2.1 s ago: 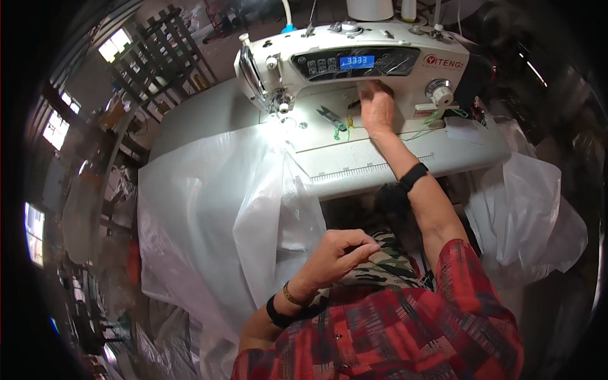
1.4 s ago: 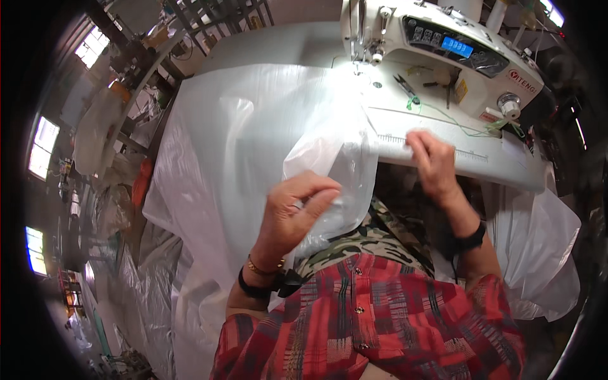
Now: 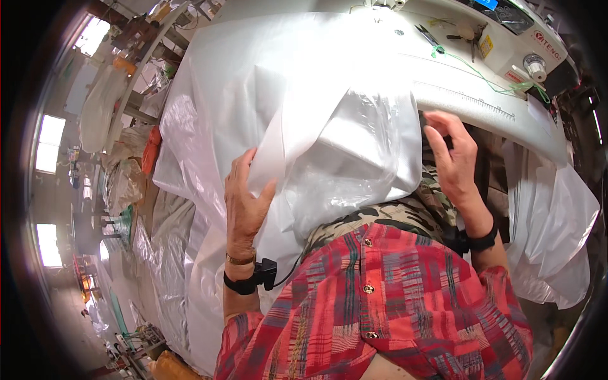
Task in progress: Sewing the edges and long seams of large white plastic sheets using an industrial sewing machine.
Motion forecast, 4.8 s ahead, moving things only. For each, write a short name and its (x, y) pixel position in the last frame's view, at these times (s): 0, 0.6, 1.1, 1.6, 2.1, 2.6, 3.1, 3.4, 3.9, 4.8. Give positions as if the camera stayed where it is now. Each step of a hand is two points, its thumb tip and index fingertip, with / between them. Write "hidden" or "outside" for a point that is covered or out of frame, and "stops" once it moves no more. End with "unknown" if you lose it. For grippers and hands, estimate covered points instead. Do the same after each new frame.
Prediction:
large white plastic sheet: (290, 123) (282, 121) (280, 121) (282, 130) (281, 135) (279, 138) (281, 134) (283, 128) (282, 124) (277, 129)
left hand: (267, 179)/(257, 154) (314, 132)/(309, 132) (336, 154)/(330, 157) (346, 157)/(339, 152) (343, 166)/(344, 147) (342, 158)/(330, 148) (336, 159)/(334, 159) (336, 158)/(337, 162) (323, 143)/(320, 149) (362, 152)/(355, 156)
right hand: (424, 132)/(427, 119) (337, 172)/(334, 171) (381, 139)/(381, 146) (354, 178)/(350, 165) (359, 178)/(350, 174) (364, 180)/(359, 177) (348, 191)/(353, 183) (339, 194)/(343, 189) (355, 148)/(357, 128) (402, 147)/(410, 146)

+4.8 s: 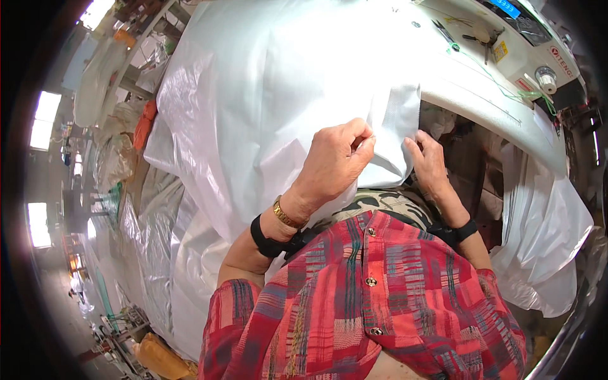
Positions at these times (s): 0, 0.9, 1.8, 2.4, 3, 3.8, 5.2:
large white plastic sheet: (280, 109) (266, 116) (263, 85) (269, 89) (267, 92) (268, 82) (283, 77)
left hand: (373, 138)/(364, 142) (370, 142)/(354, 145) (331, 143)/(328, 144) (328, 148)/(333, 128) (343, 145)/(337, 117) (339, 119)/(332, 117) (322, 107)/(319, 106)
right hand: (407, 139)/(416, 139) (355, 185)/(356, 178) (378, 109)/(375, 105) (391, 36)/(387, 32) (370, 63)/(367, 58) (367, 73)/(368, 65) (386, 30)/(388, 33)

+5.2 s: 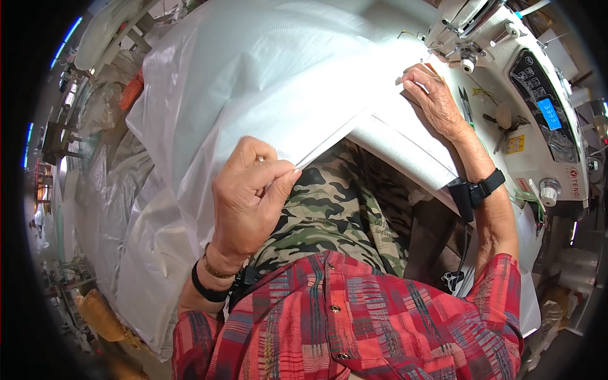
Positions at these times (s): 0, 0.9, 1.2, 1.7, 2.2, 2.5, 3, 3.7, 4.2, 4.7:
large white plastic sheet: (266, 109) (263, 115) (259, 118) (251, 127) (251, 108) (255, 101) (269, 96) (281, 59) (269, 88) (269, 96)
left hand: (294, 170)/(291, 169) (301, 199)/(310, 181) (314, 206)/(329, 193) (331, 214)/(332, 210) (351, 218)/(346, 215) (345, 213)/(348, 209) (355, 180)/(352, 178) (406, 90)/(403, 86) (314, 90)/(305, 57) (314, 59)/(311, 32)
right hand: (405, 82)/(405, 85) (401, 79)/(402, 75) (402, 82)/(405, 76) (408, 85)/(425, 74) (406, 94)/(415, 87) (405, 95)/(413, 91) (410, 88)/(415, 81) (414, 89)/(409, 82) (424, 88)/(424, 77) (327, 166)/(322, 175)

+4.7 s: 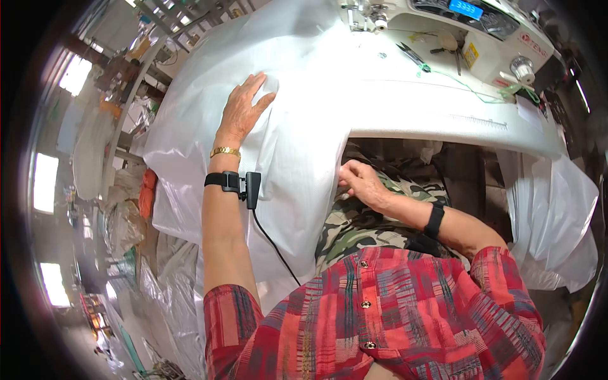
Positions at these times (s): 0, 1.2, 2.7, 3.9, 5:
large white plastic sheet: (261, 142) (263, 157) (313, 161) (290, 188) (290, 174)
left hand: (277, 95)/(263, 76) (277, 94)/(264, 76) (268, 96)/(258, 83) (305, 189)/(302, 185) (351, 206)/(351, 214)
right hand: (337, 171)/(339, 181) (324, 197)/(321, 202) (450, 211)/(441, 213) (354, 193)/(352, 195) (367, 239)/(365, 229)

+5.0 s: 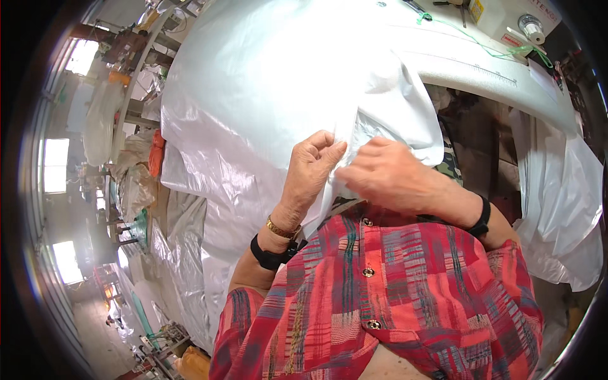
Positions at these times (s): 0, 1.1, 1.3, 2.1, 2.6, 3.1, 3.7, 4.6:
large white plastic sheet: (280, 109) (257, 120) (257, 117) (238, 97) (253, 129) (248, 126) (260, 126) (251, 100)
left hand: (342, 143)/(342, 153) (355, 149)/(349, 153) (341, 143)/(340, 153) (295, 149)/(289, 152) (312, 152)/(315, 149) (324, 146)/(310, 129) (355, 160)/(362, 128) (372, 162)/(376, 136)
right hand: (358, 180)/(355, 167) (358, 174)/(369, 169) (347, 186)/(344, 175) (287, 171)/(286, 169) (328, 102)/(324, 97) (329, 131)/(315, 119) (354, 9)/(372, 8) (372, 46)/(372, 45)

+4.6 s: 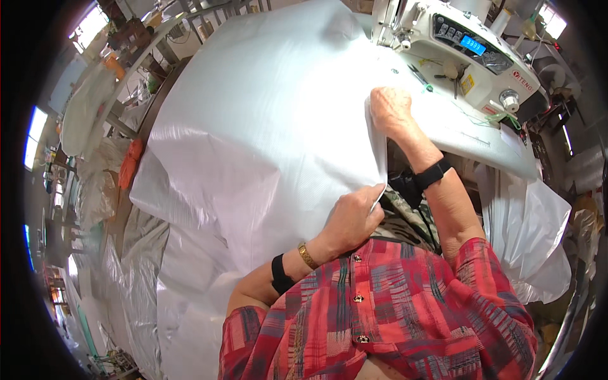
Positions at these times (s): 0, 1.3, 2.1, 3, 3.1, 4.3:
large white plastic sheet: (266, 133) (257, 130) (271, 127) (300, 152) (297, 151) (293, 155)
left hand: (377, 206)/(381, 184) (375, 115)/(372, 117) (278, 125)/(283, 113) (271, 124)/(275, 116) (271, 123)/(275, 116) (319, 193)/(318, 183)
right hand: (380, 106)/(379, 106) (375, 79)/(375, 75) (318, 193)/(317, 193) (390, 160)/(392, 146) (378, 161)/(376, 145) (397, 173)/(395, 178)

